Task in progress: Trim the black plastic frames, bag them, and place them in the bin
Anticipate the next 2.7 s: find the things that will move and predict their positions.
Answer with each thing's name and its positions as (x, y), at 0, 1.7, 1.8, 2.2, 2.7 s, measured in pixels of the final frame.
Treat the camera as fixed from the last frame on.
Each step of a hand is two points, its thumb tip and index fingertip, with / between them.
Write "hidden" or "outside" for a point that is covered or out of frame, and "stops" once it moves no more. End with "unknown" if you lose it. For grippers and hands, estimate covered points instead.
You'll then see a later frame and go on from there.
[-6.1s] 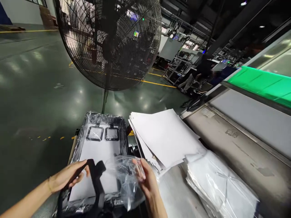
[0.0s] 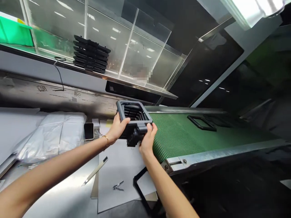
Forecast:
stack of black plastic frames: (134, 121) (118, 149) stops
right hand: (154, 121)/(155, 119) outside/(40, 204) (65, 212)/(76, 187) outside (107, 196)/(99, 217)

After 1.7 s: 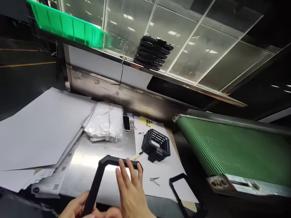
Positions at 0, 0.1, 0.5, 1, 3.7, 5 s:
black plastic frame: (114, 189) (104, 192) outside (141, 198) outside outside
right hand: (116, 195)/(121, 169) (133, 182)/(134, 166) (133, 186)/(126, 185) (165, 185)/(160, 199) unknown

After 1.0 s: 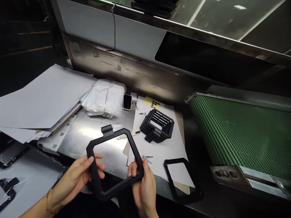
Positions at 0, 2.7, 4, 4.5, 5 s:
black plastic frame: (115, 163) (103, 190) (111, 188) hidden hidden
metal nail clipper: (147, 159) hidden hidden (167, 159) (133, 174)
left hand: (93, 154)/(101, 155) outside/(111, 215) (111, 208)/(117, 216) unknown

